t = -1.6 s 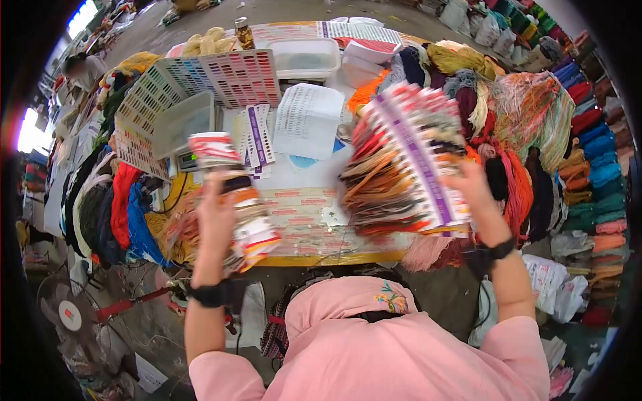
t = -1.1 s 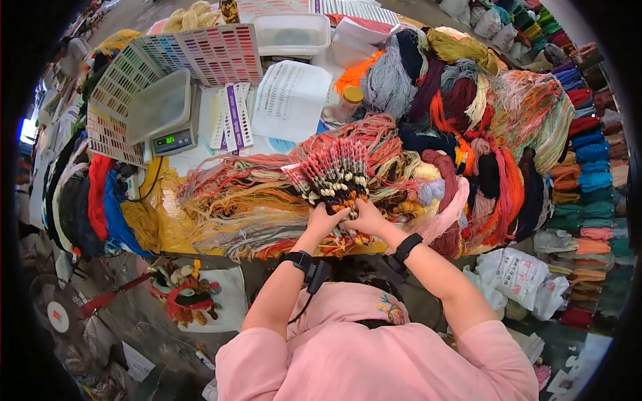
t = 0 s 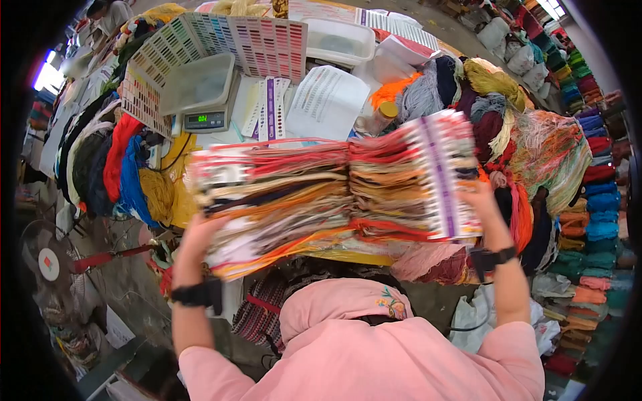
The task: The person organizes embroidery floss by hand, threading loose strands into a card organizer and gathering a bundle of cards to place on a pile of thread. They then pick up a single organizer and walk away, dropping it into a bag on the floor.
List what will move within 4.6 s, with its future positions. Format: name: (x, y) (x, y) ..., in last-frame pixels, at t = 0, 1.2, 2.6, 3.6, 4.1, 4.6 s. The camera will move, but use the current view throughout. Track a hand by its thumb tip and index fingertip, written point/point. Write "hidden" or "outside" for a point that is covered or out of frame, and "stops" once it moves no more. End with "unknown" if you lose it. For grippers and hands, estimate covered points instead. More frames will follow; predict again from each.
bundle of organizer cards with colorful floss: (346, 190) (443, 180) (351, 178) (454, 211) (525, 237) (543, 270)
loose red floss strand: hidden (350, 190) (350, 190) (350, 190) (345, 192) (339, 197)
left hand: (226, 217)/(226, 211) (261, 184)/(263, 174) (354, 215)/(350, 204) unknown
right hand: (457, 192)/(457, 185) (470, 189)/(470, 177) (378, 202)/(389, 199) unknown

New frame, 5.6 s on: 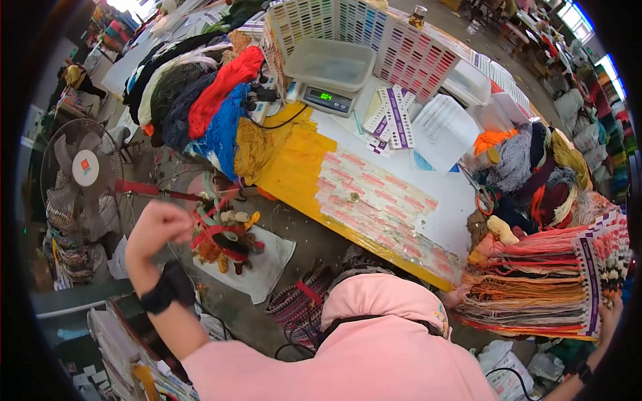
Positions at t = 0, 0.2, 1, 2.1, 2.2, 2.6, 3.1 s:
bundle of organizer cards with colorful floss: (552, 281) (547, 272) (544, 276) (553, 383) (554, 383) (590, 345) (583, 296)
loose red floss strand: (242, 242) (151, 247) hidden hidden hidden hidden hidden
left hand: (183, 223)/(183, 227) (118, 260)/(118, 255) (168, 181)/(164, 180) (440, 207)/(438, 202) (459, 227)/(457, 220) (464, 258)/(461, 249) (410, 292)/(400, 282)
right hand: (603, 308)/(612, 292) (604, 294)/(611, 277) (595, 306)/(601, 293) unknown

